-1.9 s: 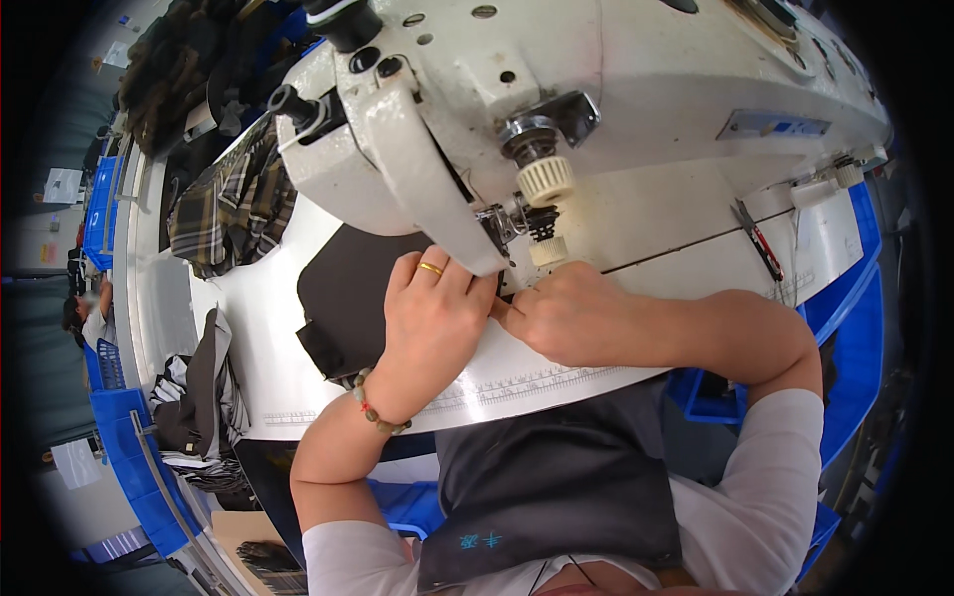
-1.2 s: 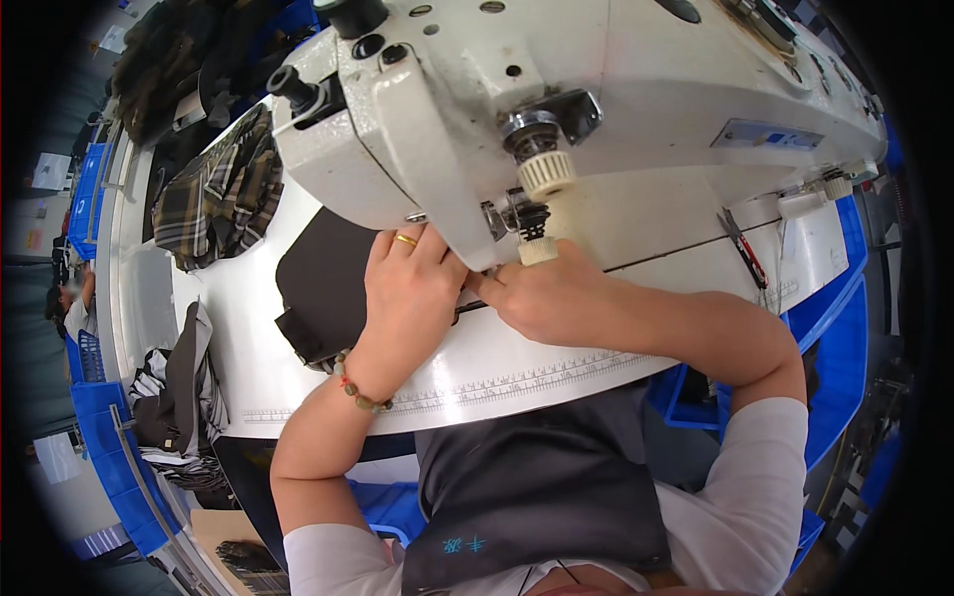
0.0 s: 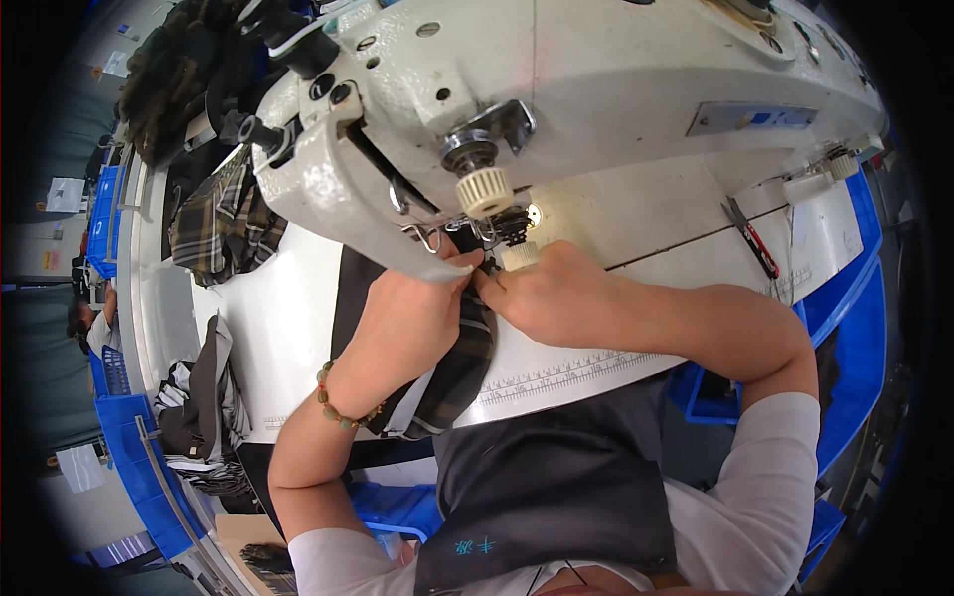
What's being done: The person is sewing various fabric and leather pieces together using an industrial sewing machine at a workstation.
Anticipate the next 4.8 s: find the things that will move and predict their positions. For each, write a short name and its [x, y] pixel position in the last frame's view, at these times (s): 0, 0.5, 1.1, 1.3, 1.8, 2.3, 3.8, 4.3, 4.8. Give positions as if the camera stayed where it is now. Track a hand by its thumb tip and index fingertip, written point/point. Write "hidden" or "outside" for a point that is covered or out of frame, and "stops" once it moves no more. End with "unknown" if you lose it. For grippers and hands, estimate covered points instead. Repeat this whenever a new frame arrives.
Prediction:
dark fabric panel with small beige label: [410, 340] [408, 335] [411, 308] [415, 317] [412, 299] [415, 302] [417, 298] [417, 295] [389, 259]
left hand: [454, 282]/[468, 270] [447, 291]/[466, 259] [443, 349]/[465, 283] [445, 364]/[468, 296] [456, 317]/[470, 261] [463, 331]/[478, 289] [472, 345]/[488, 290] [478, 337]/[497, 290] [473, 285]/[480, 250]
right hand: [500, 297]/[499, 288] [507, 292]/[507, 283] [503, 344]/[488, 323] [514, 360]/[495, 333] [512, 369]/[493, 335] [514, 370]/[496, 338] [515, 369]/[506, 339] [515, 369]/[508, 342] [513, 327]/[505, 302]

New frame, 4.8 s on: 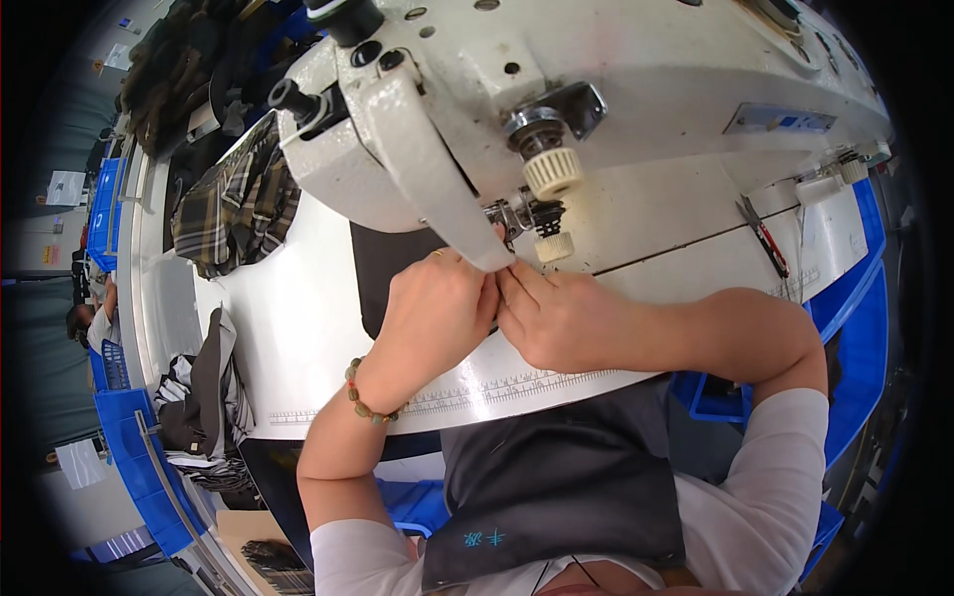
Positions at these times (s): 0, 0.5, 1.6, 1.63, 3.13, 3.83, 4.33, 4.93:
dark fabric panel with small beige label: [402, 250] [391, 269] [356, 241] [356, 241] [363, 250] [365, 273] stops
left hand: [489, 278]/[496, 243] [494, 310]/[510, 289] [458, 240]/[456, 240] [460, 241]/[456, 240] [476, 268]/[480, 255] [476, 274]/[494, 242] [477, 282]/[491, 270] [478, 288]/[501, 272]
right hand: [527, 322]/[520, 296] [537, 360]/[523, 330] [519, 308]/[504, 284] [518, 308]/[500, 283] [521, 302]/[503, 279] [528, 303]/[524, 288] [536, 319]/[520, 297] [530, 325]/[519, 303]

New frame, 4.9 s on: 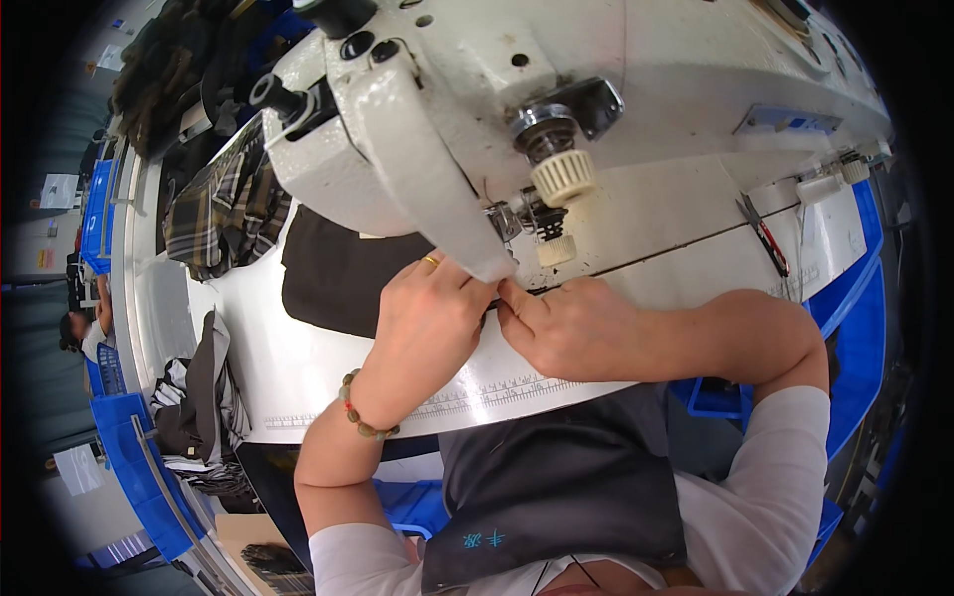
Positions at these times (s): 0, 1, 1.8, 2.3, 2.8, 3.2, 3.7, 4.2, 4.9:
dark fabric panel with small beige label: [362, 271] [463, 371] [476, 388] [475, 384] [477, 381] [484, 377] [488, 377] [490, 378] [477, 372]
left hand: [474, 289]/[498, 272] [454, 303]/[392, 294] [467, 293]/[449, 284] [470, 285]/[452, 287] [480, 313]/[453, 298] [489, 356]/[468, 310] [487, 355]/[474, 316] [488, 357]/[477, 322] [473, 323]/[471, 311]
right hand: [528, 326]/[516, 304] [505, 308]/[522, 283] [509, 308]/[514, 281] [509, 329]/[527, 300] [506, 342]/[498, 326] [506, 331]/[517, 318] [508, 331]/[521, 317] [508, 330]/[527, 316] [503, 330]/[519, 313]

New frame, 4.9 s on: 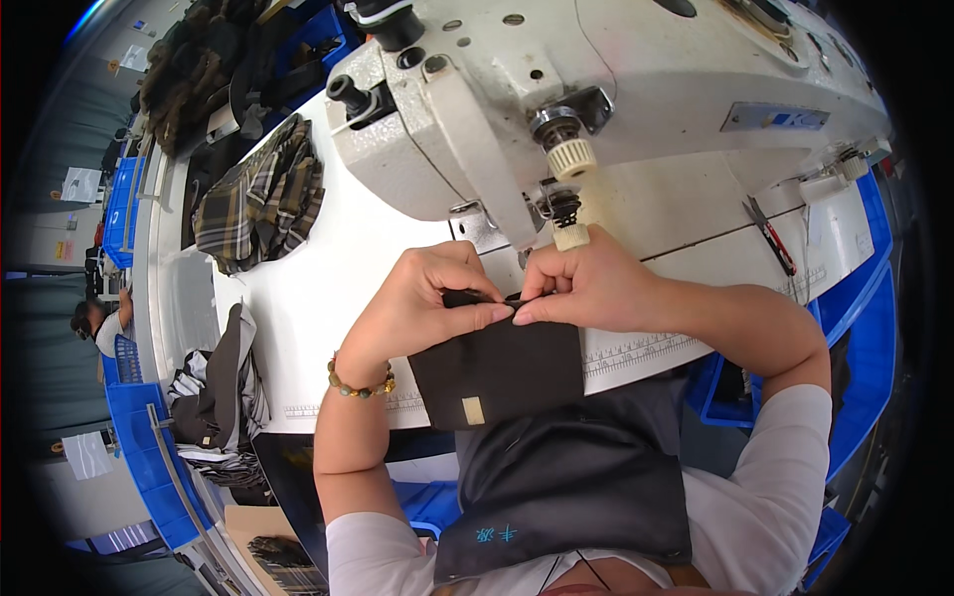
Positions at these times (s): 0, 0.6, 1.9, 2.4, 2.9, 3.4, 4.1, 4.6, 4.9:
dark fabric panel with small beige label: [498, 362] [474, 369] [393, 259] [384, 249] [394, 237] [387, 235] [439, 305] [456, 307] [456, 307]
left hand: [495, 315]/[493, 304] [487, 327]/[492, 317] [501, 233]/[485, 222] [497, 225]/[478, 220] [488, 268]/[505, 251] [487, 249]/[503, 230] [500, 267]/[506, 241] [529, 428]/[516, 346] [509, 409]/[513, 388]
right hand: [524, 322]/[539, 307] [531, 313]/[514, 304] [544, 255]/[540, 244] [539, 251]/[536, 246] [553, 258]/[553, 254] [554, 252]/[535, 239] [557, 252]/[549, 246] [555, 252]/[556, 250] [551, 315]/[558, 307]

